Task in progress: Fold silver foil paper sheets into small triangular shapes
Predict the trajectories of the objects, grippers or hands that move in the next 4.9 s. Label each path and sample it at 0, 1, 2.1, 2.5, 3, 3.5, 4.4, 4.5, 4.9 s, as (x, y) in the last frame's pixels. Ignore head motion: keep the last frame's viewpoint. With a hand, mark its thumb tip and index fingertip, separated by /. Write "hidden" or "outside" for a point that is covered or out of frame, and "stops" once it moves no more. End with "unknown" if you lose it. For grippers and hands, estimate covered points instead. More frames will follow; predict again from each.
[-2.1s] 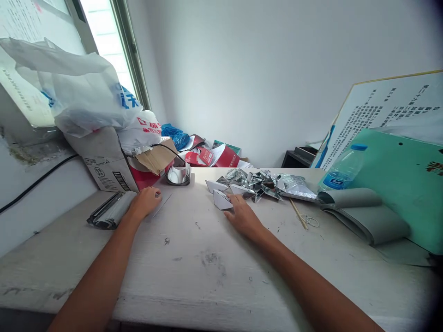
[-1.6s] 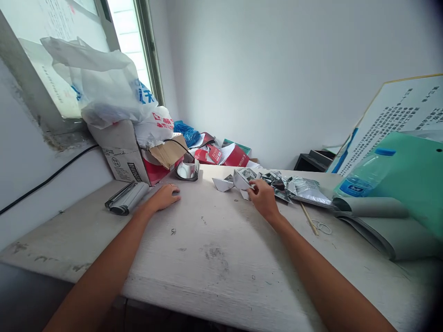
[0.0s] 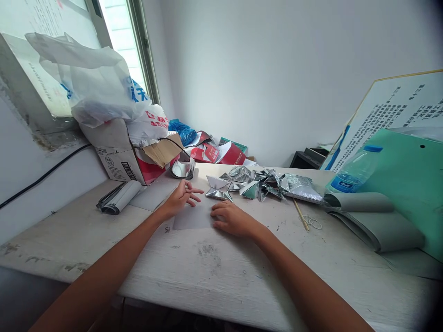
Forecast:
silver foil paper sheet: (193, 217) (215, 230) (216, 235) (218, 231) (217, 222) (224, 216) (228, 221) stops
left hand: (192, 191)/(191, 191) (192, 196)/(190, 198) (205, 215)/(207, 219) (207, 218)/(213, 216) (207, 212)/(209, 208) (220, 209)/(218, 202) (222, 214)/(222, 205) stops
right hand: (214, 225)/(211, 220) (234, 229)/(229, 222) (230, 230)/(229, 222) (228, 232)/(229, 223) (236, 233)/(236, 214) (238, 223)/(237, 207) (239, 215)/(240, 208) (239, 214)/(238, 209) (243, 198)/(238, 197)

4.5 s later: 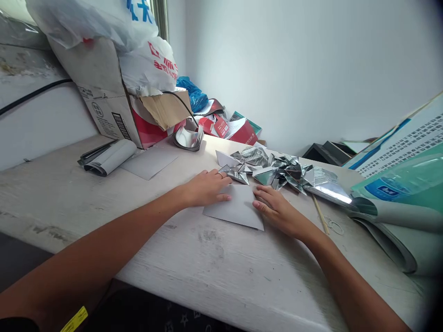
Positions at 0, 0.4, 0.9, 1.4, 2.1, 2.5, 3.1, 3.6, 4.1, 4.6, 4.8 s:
left hand: (231, 197)/(230, 186) (227, 198)/(229, 186) (227, 195)/(223, 191) (231, 196)/(229, 199) (240, 209)/(234, 201) (239, 207)/(236, 201) (230, 229)/(241, 190) (227, 226)/(240, 191) (227, 225)/(240, 187) stops
right hand: (253, 201)/(249, 194) (265, 184)/(254, 180) (255, 200)/(248, 183) (243, 211)/(238, 205) (245, 215)/(238, 209) (241, 211)/(238, 203) (241, 221)/(237, 205) (241, 223)/(237, 209) (241, 223)/(237, 201) (239, 220)/(234, 198) (238, 221)/(234, 200)

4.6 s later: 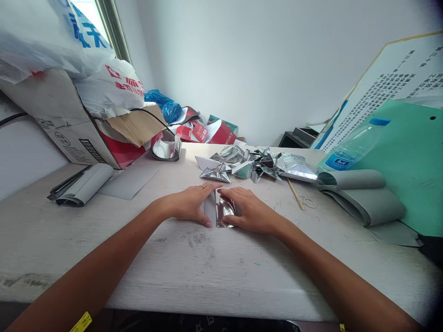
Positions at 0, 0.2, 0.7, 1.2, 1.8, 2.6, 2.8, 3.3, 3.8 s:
left hand: (213, 226)/(222, 185) (213, 227)/(220, 186) (212, 227)/(221, 186) (212, 226)/(220, 187) (212, 226)/(219, 200) (212, 226)/(218, 200) (212, 226)/(217, 201) (213, 225)/(218, 200) (223, 218)/(216, 204)
right hand: (224, 219)/(217, 199) (223, 219)/(217, 201) (225, 218)/(217, 203) (223, 219)/(220, 210) (221, 215)/(218, 207) (221, 222)/(217, 207) (221, 223)/(217, 207) (221, 223)/(218, 208) (222, 221)/(220, 209)

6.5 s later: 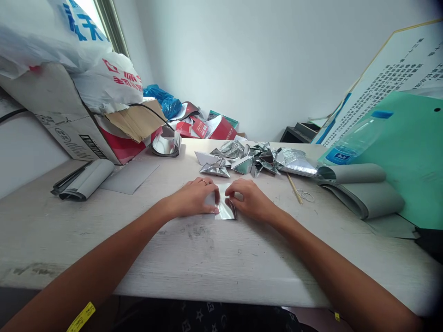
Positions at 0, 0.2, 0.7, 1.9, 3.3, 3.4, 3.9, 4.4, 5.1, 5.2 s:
left hand: (221, 211)/(219, 199) (221, 212)/(219, 197) (223, 213)/(218, 196) (224, 213)/(218, 196) (218, 212)/(217, 189) stops
right hand: (231, 199)/(227, 199) (231, 199)/(226, 198) (233, 199)/(227, 200) (236, 205)/(224, 182) (234, 218)/(225, 191) (234, 218)/(225, 190) (235, 220)/(225, 188) (233, 195)/(229, 191) (235, 205)/(227, 190) (235, 212)/(225, 189)

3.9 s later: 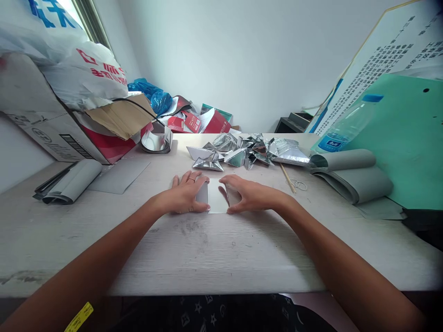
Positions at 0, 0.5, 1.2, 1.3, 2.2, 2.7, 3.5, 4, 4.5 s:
silver foil paper sheet: (215, 196) (215, 195) (215, 196) (214, 196) (212, 190) (210, 194) (215, 192) (216, 186) (216, 187)
left hand: (211, 209)/(210, 183) (212, 209)/(210, 182) (212, 209)/(211, 183) (213, 208)/(210, 183) (200, 189)/(198, 187) (196, 190)/(195, 194) (212, 200)/(206, 189) (208, 196)/(204, 194) (204, 191)/(201, 192)
right hand: (229, 213)/(218, 182) (226, 188)/(222, 185) (228, 198)/(220, 183) (229, 205)/(218, 183) (233, 189)/(230, 188) (230, 199)/(225, 203) (226, 203)/(221, 191) (230, 196)/(236, 195) (234, 193)/(236, 195)

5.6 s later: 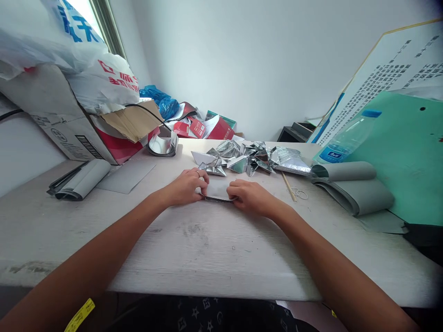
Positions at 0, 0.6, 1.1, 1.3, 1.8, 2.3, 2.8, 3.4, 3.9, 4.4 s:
silver foil paper sheet: (217, 189) (216, 196) (215, 199) (215, 198) (212, 204) (212, 197) (219, 202) (220, 201) (218, 202) (213, 203)
left hand: (201, 195)/(202, 198) (194, 191)/(199, 198) (211, 196)/(205, 197) (214, 201)/(204, 197) (222, 209)/(208, 195) (222, 213)/(209, 193) (219, 220)/(209, 194) (218, 220)/(210, 193) (219, 219)/(212, 191) (219, 218)/(211, 189)
right hand: (236, 199)/(236, 201) (238, 206)/(233, 210) (228, 218)/(214, 222) (226, 222)/(215, 225) (217, 200)/(210, 197) (215, 212)/(215, 213) (229, 194)/(228, 191) (225, 193)/(228, 194) (222, 195)/(224, 201) (224, 196)/(211, 186)

